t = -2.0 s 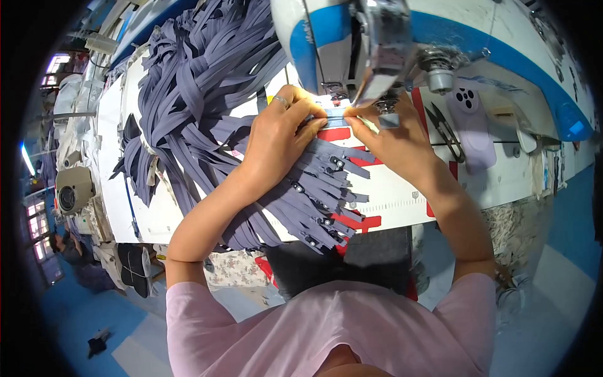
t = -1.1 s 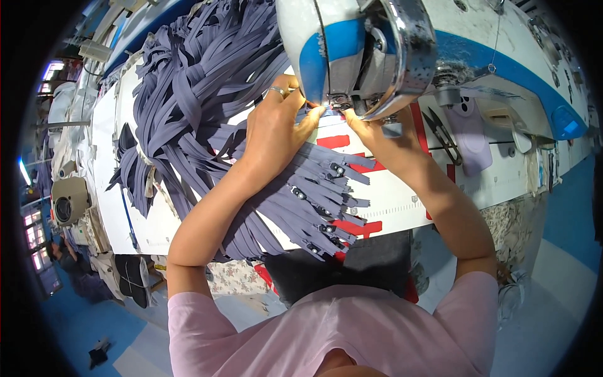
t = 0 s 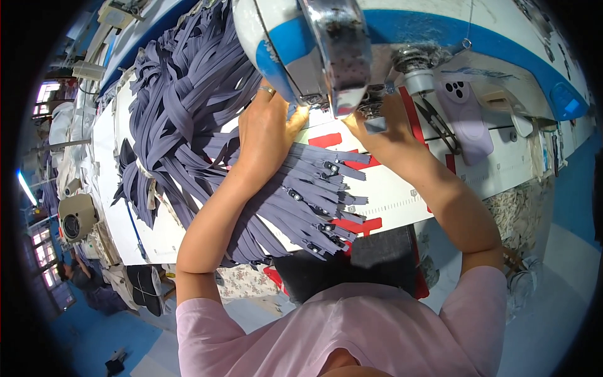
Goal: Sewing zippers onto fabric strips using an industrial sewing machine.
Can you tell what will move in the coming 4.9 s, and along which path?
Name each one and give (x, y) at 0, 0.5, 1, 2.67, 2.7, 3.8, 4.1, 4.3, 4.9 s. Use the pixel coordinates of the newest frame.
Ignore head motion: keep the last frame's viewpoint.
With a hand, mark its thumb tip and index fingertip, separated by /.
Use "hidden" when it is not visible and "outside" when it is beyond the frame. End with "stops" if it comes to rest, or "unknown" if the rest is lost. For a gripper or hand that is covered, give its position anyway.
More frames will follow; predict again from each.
grey-purple zipper: (318, 154) (318, 154) (318, 154) (306, 145) (307, 143) (310, 130) (317, 129) (324, 125) (332, 123)
left hand: (300, 114)/(293, 96) (300, 113)/(293, 93) (302, 114)/(295, 94) (294, 149)/(293, 141) (294, 145)/(294, 137) (291, 132)/(284, 126) (304, 131)/(304, 121) (316, 133)/(312, 123) (326, 133)/(318, 126)
right hand: (354, 113)/(349, 105) (350, 108)/(344, 97) (357, 115)/(350, 104) (328, 139)/(330, 133) (326, 145)/(326, 137) (336, 133)/(332, 124) (339, 128)/(344, 126) (344, 128)/(348, 126) (351, 130)/(354, 127)

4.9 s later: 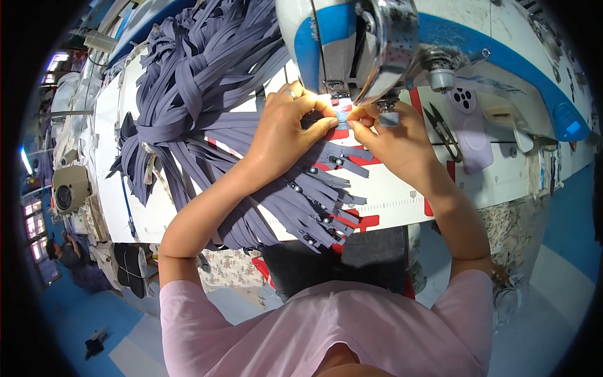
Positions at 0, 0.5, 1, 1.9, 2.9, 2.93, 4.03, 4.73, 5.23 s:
grey-purple zipper: (340, 118) (343, 118) (338, 113) (333, 105) (329, 104) (329, 104) (329, 104) (324, 110) (311, 105)
left hand: (334, 127)/(326, 119) (334, 128)/(328, 120) (330, 120)/(324, 114) (321, 108)/(307, 100) (310, 109)/(307, 89) (310, 109)/(308, 88) (310, 107)/(309, 86) (305, 110)/(296, 94) (292, 103)/(283, 95)
right hand: (358, 127)/(362, 125) (357, 124)/(363, 117) (354, 119)/(358, 107) (356, 114)/(360, 102) (359, 117)/(353, 101) (358, 117)/(353, 102) (352, 120)/(354, 109) (361, 121)/(370, 117) (355, 129)/(361, 123)

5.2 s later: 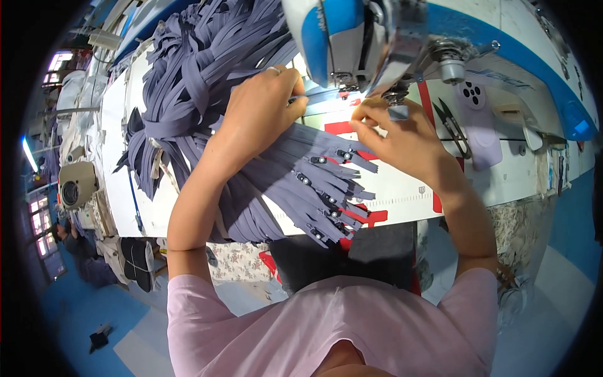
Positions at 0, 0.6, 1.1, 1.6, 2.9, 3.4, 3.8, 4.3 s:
grey-purple zipper: (330, 143) (344, 147) (340, 144) (330, 123) (334, 117) (334, 116) (336, 118) (329, 109)
left hand: (300, 97)/(290, 89) (324, 158)/(333, 143) (322, 151)/(326, 138) (324, 128)/(321, 120) (328, 129)/(319, 119) (331, 130)/(320, 120) (331, 129)/(322, 121) (317, 115)/(305, 106)
right hand: (364, 123)/(369, 118) (358, 153)/(361, 135) (355, 140)/(355, 132) (342, 140)/(347, 124) (345, 118)/(349, 120) (342, 124)/(343, 118) (343, 122)/(348, 121) (349, 115)/(356, 118)

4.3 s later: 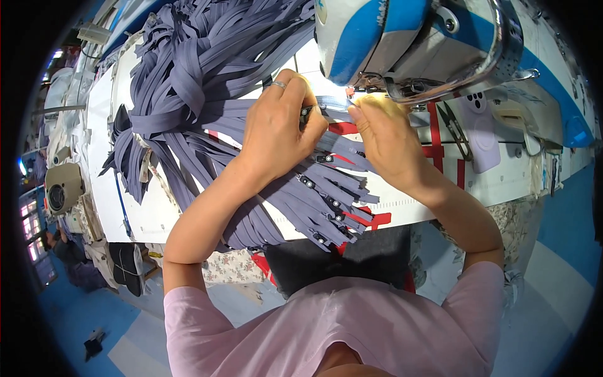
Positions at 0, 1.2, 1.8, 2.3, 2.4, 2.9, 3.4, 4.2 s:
grey-purple zipper: (331, 107) (343, 100) (341, 99) (339, 97) (339, 97) (339, 96) (339, 96) (241, 66)
grey-purple zipper: hidden (338, 142) (338, 142) (338, 142) (338, 142) (338, 142) (338, 142) (323, 136)
left hand: (317, 114)/(305, 104) (331, 105)/(324, 96) (321, 101)/(317, 87) (319, 99)/(314, 80) (320, 100)/(315, 82) (318, 99)/(310, 84) (320, 101)/(312, 85) (257, 58)/(241, 59)
right hand: (352, 114)/(357, 117) (370, 110)/(367, 99) (360, 107)/(360, 92) (356, 108)/(357, 98) (356, 108)/(357, 98) (353, 94)/(356, 80) (351, 99)/(355, 83) (368, 154)/(377, 125)

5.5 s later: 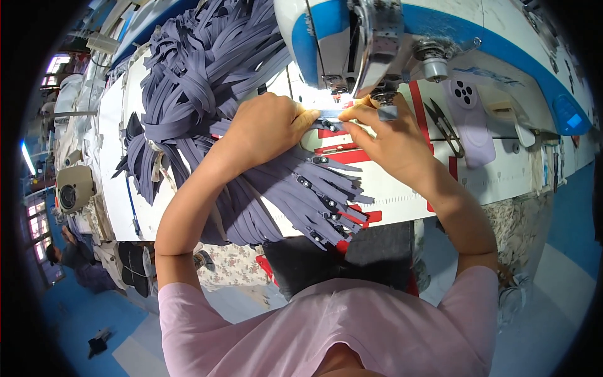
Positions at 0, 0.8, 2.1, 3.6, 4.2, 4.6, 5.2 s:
grey-purple zipper: (328, 119) (336, 115) (335, 108) (332, 108) (329, 104) hidden hidden
grey-purple zipper: hidden hidden hidden hidden (311, 160) (314, 155) (321, 142)
left hand: (315, 114)/(289, 132) (325, 122)/(319, 116) (315, 108)/(311, 91) (316, 107)/(310, 92) (314, 102)/(310, 82) (202, 51)/(192, 46) (305, 151)/(299, 136)
right hand: (356, 128)/(350, 114) (353, 122)/(357, 115) (353, 112)/(356, 104) (355, 114)/(356, 102) (357, 111)/(360, 103) (340, 159)/(355, 148) (350, 144)/(352, 138)

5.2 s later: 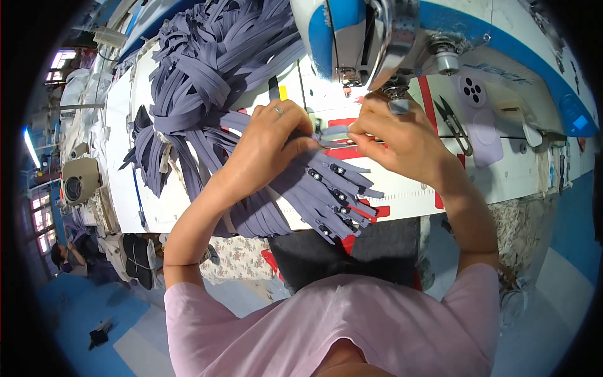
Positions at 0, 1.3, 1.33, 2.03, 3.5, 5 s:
grey-purple zipper: (330, 136) (351, 117) (352, 117) (343, 102) stops
left hand: (313, 144)/(307, 129) (339, 123)/(335, 116) (341, 123)/(336, 116) (330, 107)/(324, 99) (326, 101)/(324, 86) (326, 101)/(321, 86)
right hand: (359, 138)/(361, 133) (371, 121)/(380, 115) (372, 121)/(381, 115) (365, 108)/(373, 103) (385, 113)/(370, 98) (371, 110)/(369, 98)

